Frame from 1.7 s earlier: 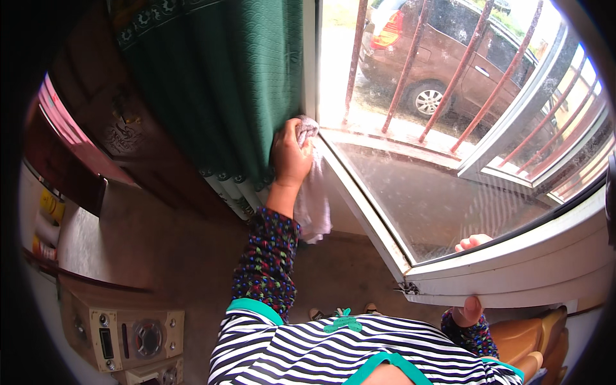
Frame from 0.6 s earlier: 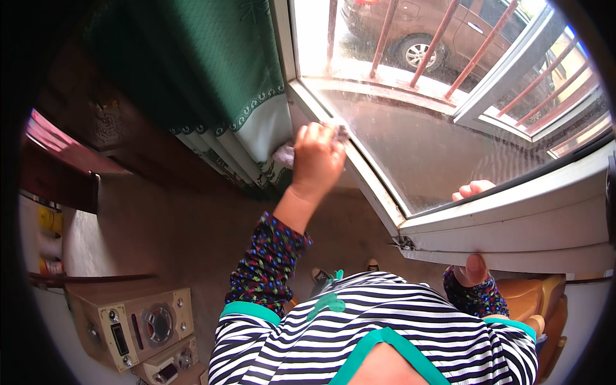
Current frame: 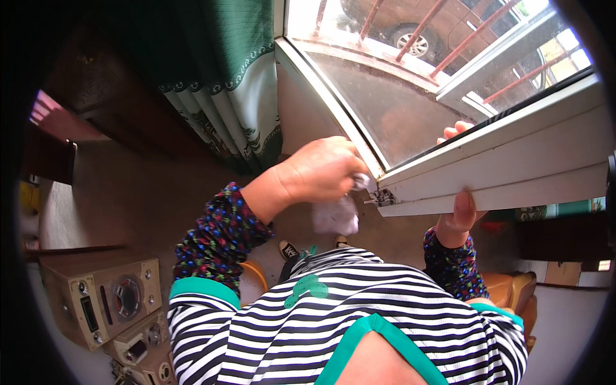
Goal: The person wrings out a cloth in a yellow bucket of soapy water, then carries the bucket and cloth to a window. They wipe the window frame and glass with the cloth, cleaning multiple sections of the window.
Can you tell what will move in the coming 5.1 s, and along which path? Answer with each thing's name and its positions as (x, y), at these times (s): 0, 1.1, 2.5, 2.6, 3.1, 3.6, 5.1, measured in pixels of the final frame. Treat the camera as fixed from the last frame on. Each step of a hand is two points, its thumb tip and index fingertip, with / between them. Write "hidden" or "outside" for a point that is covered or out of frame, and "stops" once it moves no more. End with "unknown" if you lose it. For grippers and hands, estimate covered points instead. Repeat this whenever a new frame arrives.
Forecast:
pale lilac cleaning cloth: (339, 207) (286, 61) (399, 158) (590, 106) (495, 184) (438, 193) (487, 93)
white-framed glass window sash: (424, 72) (422, 54) (435, 40) (426, 4) (421, 47) (448, 22) outside
left hand: (349, 175)/(363, 169) (283, 62)/(286, 47) (397, 169)/(384, 143) (566, 159)/(575, 115) (497, 224)/(500, 126) (440, 202)/(433, 160) unknown
right hand: (460, 191)/(482, 129) (472, 176)/(489, 124) (504, 173)/(495, 123) (511, 171)/(491, 130) (503, 165)/(474, 124) (503, 160)/(476, 124) (492, 158)/(479, 128)

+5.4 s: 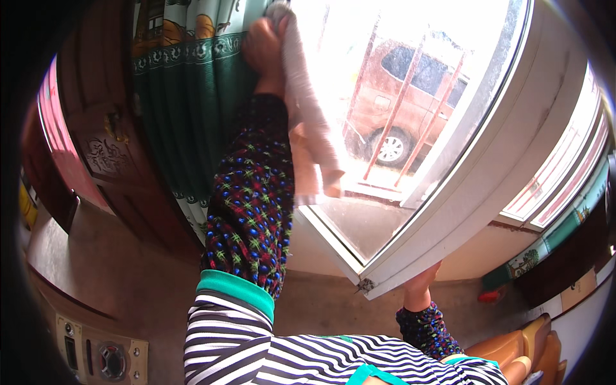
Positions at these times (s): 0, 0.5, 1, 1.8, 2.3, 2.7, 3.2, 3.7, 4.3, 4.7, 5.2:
pale lilac cleaning cloth: (310, 120) (345, 227) (317, 167) (301, 209) (344, 20) (433, 59) (376, 48) (478, 13) (334, 25) (383, 200) (425, 88)
white-framed glass window sash: (404, 96) (387, 112) (396, 111) (394, 79) outside outside (422, 13) outside outside (427, 12) (432, 102)
left hand: (294, 24)/(275, 28) (368, 237)/(362, 218) (315, 151)/(312, 136) (301, 179)/(299, 175) outside (422, 79)/(416, 73) (364, 14)/(366, 12) unknown
right hand: (441, 254)/(427, 230) (441, 260)/(428, 235) (440, 257)/(428, 236) (441, 250)/(427, 229) (429, 256)/(403, 247) (447, 243)/(421, 230) (440, 241)/(422, 231) (446, 228)/(427, 222) (444, 239)/(424, 237) (448, 241)/(426, 233) (442, 242)/(425, 240)

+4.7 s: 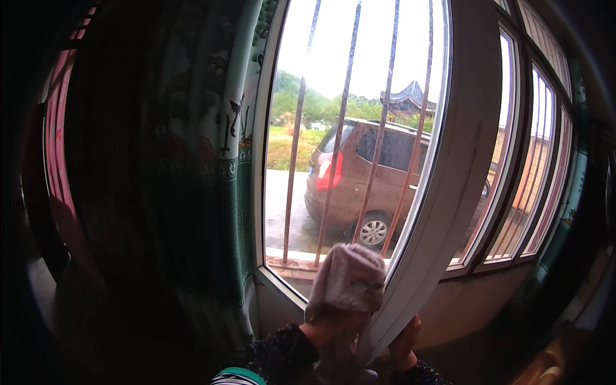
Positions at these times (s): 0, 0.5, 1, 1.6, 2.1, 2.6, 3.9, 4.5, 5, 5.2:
pale lilac cleaning cloth: (346, 289) (369, 180) (302, 311) outside (382, 350) (430, 186) (425, 178) (406, 256) (447, 186) (440, 224)
white-framed glass window sash: (354, 111) (371, 196) (337, 231) (275, 234) (252, 208) stops
left hand: (353, 285)/(355, 274) (322, 110)/(319, 93) (299, 298)/(301, 287) outside (369, 347)/(370, 348) (345, 265)/(343, 263) (337, 258)/(337, 258) (328, 260)/(330, 260) (334, 261)/(330, 259) (364, 268)/(356, 263)
right hand: (418, 313)/(396, 310) (413, 315)/(395, 316) (421, 306)/(402, 305) (354, 347)/(349, 346) (388, 342)/(391, 329) (438, 123)/(444, 112) (420, 131)/(424, 116) (397, 257)/(391, 252) (467, 150)/(473, 143) (437, 219)/(448, 209)

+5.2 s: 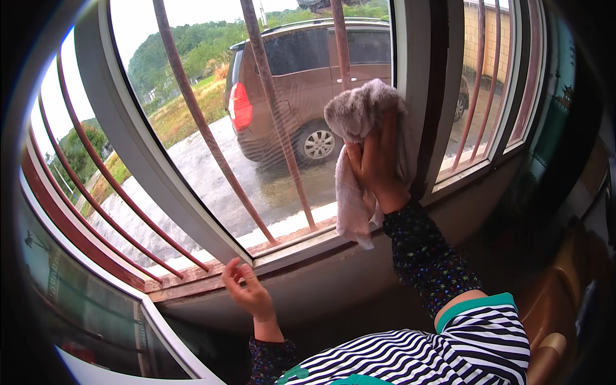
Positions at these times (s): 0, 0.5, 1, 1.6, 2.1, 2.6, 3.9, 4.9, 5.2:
pale lilac cleaning cloth: (358, 144) (310, 233) (371, 224) (291, 252) (303, 279) (298, 294) (333, 266) (385, 255) (289, 236)
left hand: (251, 263)/(241, 257) (303, 265)/(286, 253) (370, 246)/(361, 230) (298, 268)/(275, 250) (303, 288)/(272, 270) (283, 281)/(258, 271) (296, 273)/(288, 261) (370, 240)/(379, 213) (253, 244)/(235, 233)
right hand: (348, 136)/(366, 108) (275, 250)/(263, 241) (374, 231)/(372, 222) (297, 263)/(294, 255) (289, 267)/(281, 265) (276, 267)/(273, 258) (358, 237)/(357, 227) (402, 245)/(400, 237) (304, 233)/(310, 215)

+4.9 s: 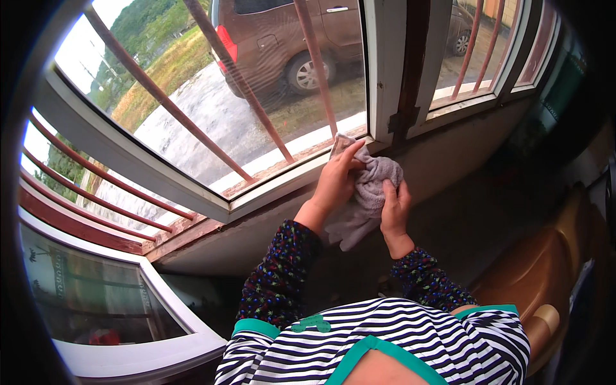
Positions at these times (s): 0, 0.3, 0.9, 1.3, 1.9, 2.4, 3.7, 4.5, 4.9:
pale lilac cleaning cloth: (368, 191) (244, 178) (190, 187) (252, 214) (431, 173) (452, 125) (421, 123) (437, 124) (488, 109)
left hand: (350, 173)/(359, 142) (213, 192)/(192, 184) (209, 191)/(195, 200) (269, 213)/(259, 213) (404, 177)/(409, 172) (423, 136)/(421, 131) (425, 140)/(418, 123) (430, 132)/(419, 113) (485, 115)/(483, 95)
right hand: (388, 179)/(386, 170) (258, 174)/(261, 153) (193, 198)/(185, 193) (259, 220)/(254, 215) (440, 162)/(444, 155) (457, 128)/(465, 117) (429, 133)/(426, 129) (447, 130)/(443, 122) (493, 117)/(491, 108)

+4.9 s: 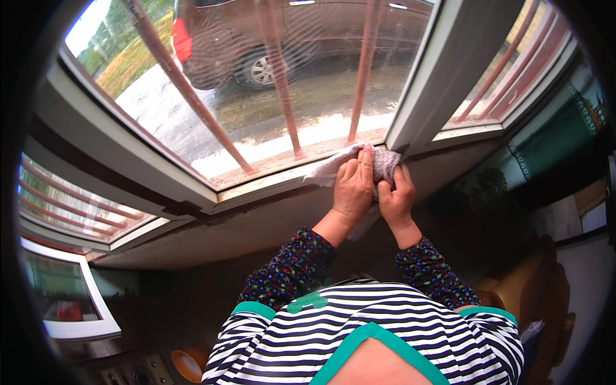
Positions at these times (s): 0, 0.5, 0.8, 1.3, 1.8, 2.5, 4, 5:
pale lilac cleaning cloth: (377, 166) (408, 205) (444, 132) (427, 180) (491, 138) (435, 168) (438, 155) (474, 200)
left hand: (369, 174)/(367, 145) (392, 204)/(394, 181) (421, 165)/(416, 138) (408, 207)/(409, 202) (487, 154)/(485, 152) (418, 183)/(425, 172) (434, 149)/(435, 134) (460, 198)/(444, 179)
right hand: (385, 178)/(388, 163) (420, 207)/(416, 193) (445, 131)/(461, 119) (438, 175)/(443, 164) (491, 133)/(493, 133) (453, 161)/(440, 154) (446, 161)/(435, 151) (474, 179)/(459, 180)

